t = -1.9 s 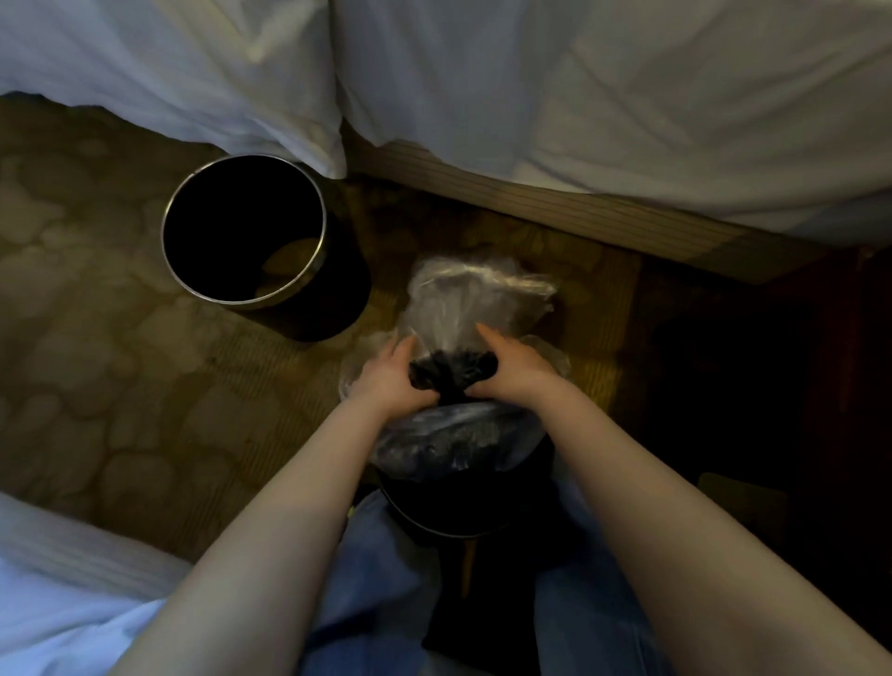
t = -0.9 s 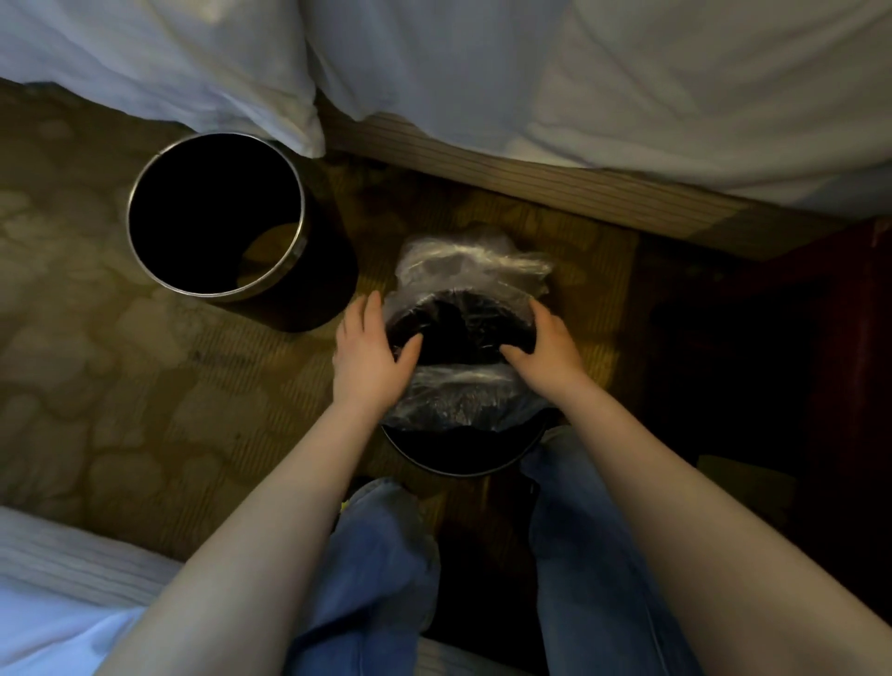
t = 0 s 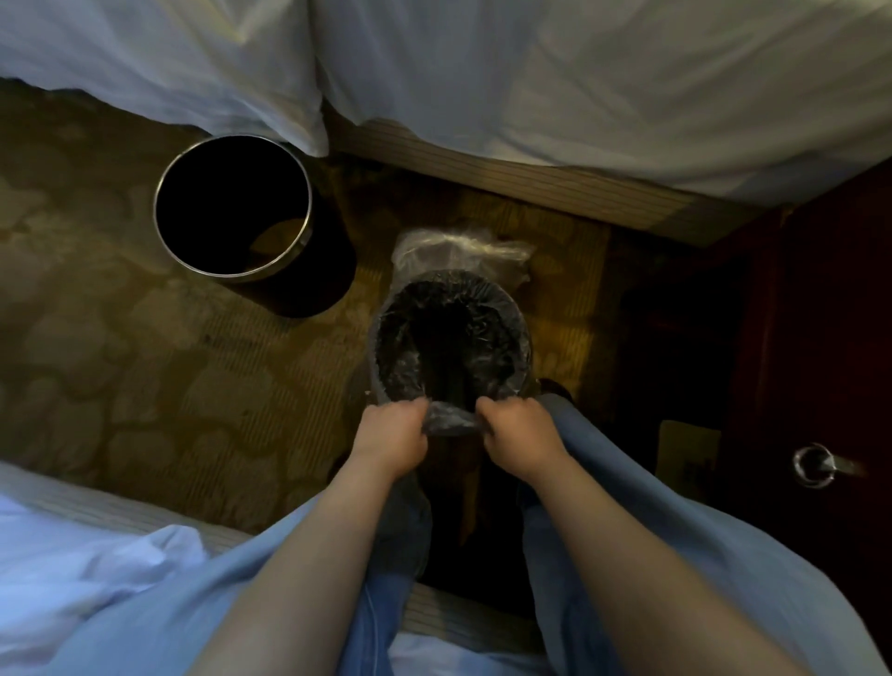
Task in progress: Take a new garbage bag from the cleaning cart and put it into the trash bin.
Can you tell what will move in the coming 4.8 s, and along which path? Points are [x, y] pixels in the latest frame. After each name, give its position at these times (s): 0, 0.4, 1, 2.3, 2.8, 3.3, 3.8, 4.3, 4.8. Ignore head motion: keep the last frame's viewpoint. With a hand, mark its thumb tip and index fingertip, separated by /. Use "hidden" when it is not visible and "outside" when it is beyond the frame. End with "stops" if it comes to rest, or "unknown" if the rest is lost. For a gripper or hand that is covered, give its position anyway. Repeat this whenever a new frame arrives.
clear plastic bin liner: [450, 354] [451, 363] [449, 359] [453, 366] [453, 366] [446, 387] stops
black bin sleeve with silver rim: [234, 210] [234, 210] [234, 210] [234, 210] [234, 210] [234, 210] [235, 208] [237, 227] [168, 171]
left hand: [431, 422]/[427, 410] [433, 464]/[427, 447] [452, 432]/[448, 389] [398, 375]/[400, 368] [418, 352]/[422, 346] [278, 275]/[256, 254] [217, 262]/[173, 239] [213, 298]/[156, 268] [125, 282]/[2, 223]
right hand: [480, 422]/[478, 417] [494, 458]/[487, 460] [487, 400]/[479, 376] [451, 416]/[461, 420] [474, 356]/[468, 348] [344, 247]/[345, 233] [298, 226]/[325, 190] [307, 253]/[327, 204] [288, 215]/[320, 119]

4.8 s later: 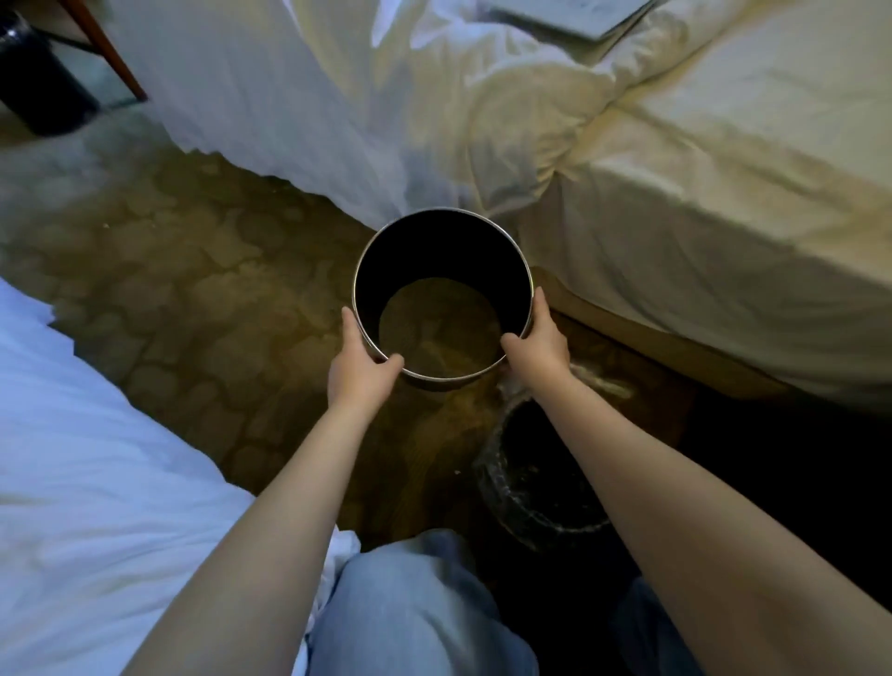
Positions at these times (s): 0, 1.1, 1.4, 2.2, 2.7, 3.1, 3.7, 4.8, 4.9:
black bin sleeve with silver rim: [443, 295] [649, 441] [633, 439] [600, 437] [586, 450] [551, 474] [555, 461] [560, 470] [560, 470]
tied translucent garbage bag: [592, 383] [592, 383] [592, 383] [592, 383] [592, 383] [592, 383] [592, 383] [573, 377] [570, 379]
left hand: [395, 355]/[343, 304] [564, 483]/[534, 411] [554, 482]/[531, 409] [524, 472]/[488, 403] [522, 480]/[492, 411] [487, 505]/[457, 442] [503, 485]/[481, 437] [558, 363]/[548, 348] [557, 369]/[550, 352]
right hand: [507, 339]/[543, 286] [737, 525]/[775, 446] [716, 521]/[753, 447] [675, 506]/[724, 448] [675, 482]/[676, 446] [632, 496]/[635, 483] [617, 495]/[623, 492] [591, 383]/[603, 372] [583, 381]/[596, 368]

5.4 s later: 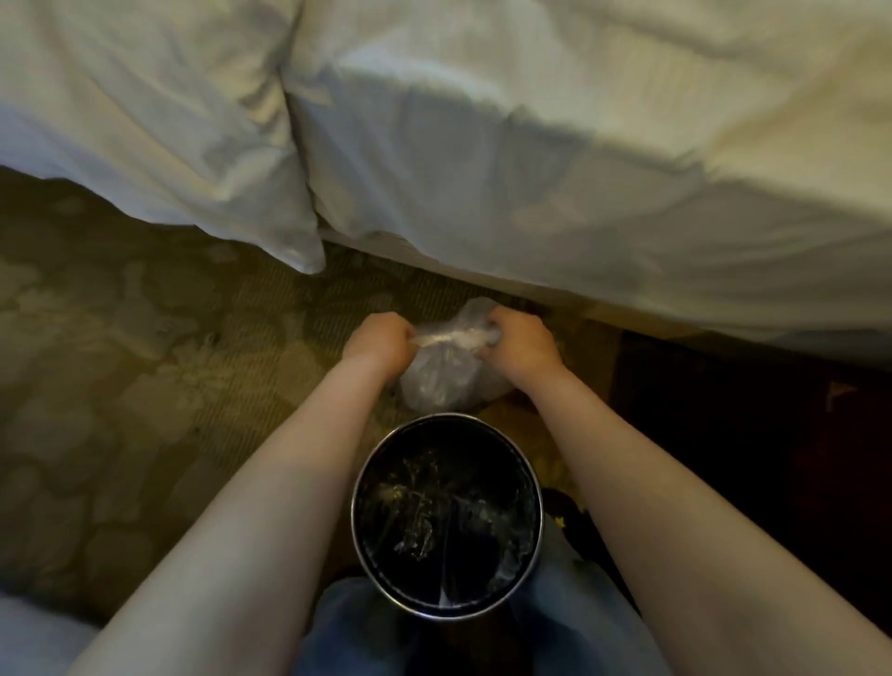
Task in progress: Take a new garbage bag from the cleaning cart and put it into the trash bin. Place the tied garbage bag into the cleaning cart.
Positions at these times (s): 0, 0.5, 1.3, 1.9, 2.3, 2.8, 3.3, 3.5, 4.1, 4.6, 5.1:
tied translucent garbage bag: [453, 362] [230, 18] hidden hidden hidden hidden hidden hidden hidden hidden hidden
left hand: [408, 344]/[416, 356] outside unknown
right hand: [473, 346]/[483, 319] outside unknown

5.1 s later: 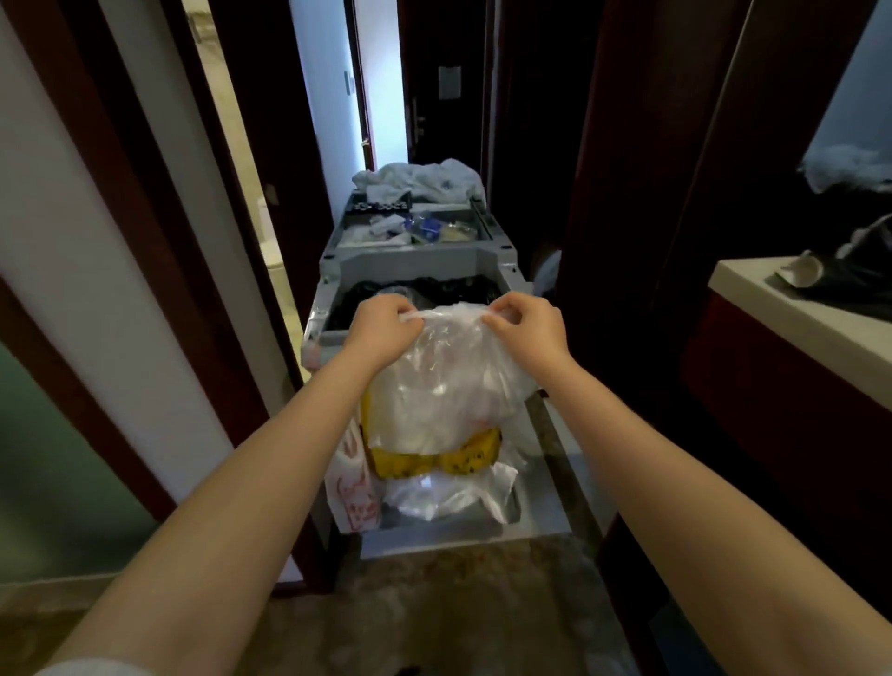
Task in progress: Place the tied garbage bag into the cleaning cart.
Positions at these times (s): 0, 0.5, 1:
tied translucent garbage bag: [446, 383] [435, 258] [448, 308]
left hand: [420, 317]/[417, 325] [412, 224]/[412, 233] [429, 291]/[429, 299]
right hand: [485, 312]/[487, 310] [461, 216]/[460, 213] [452, 284]/[450, 282]

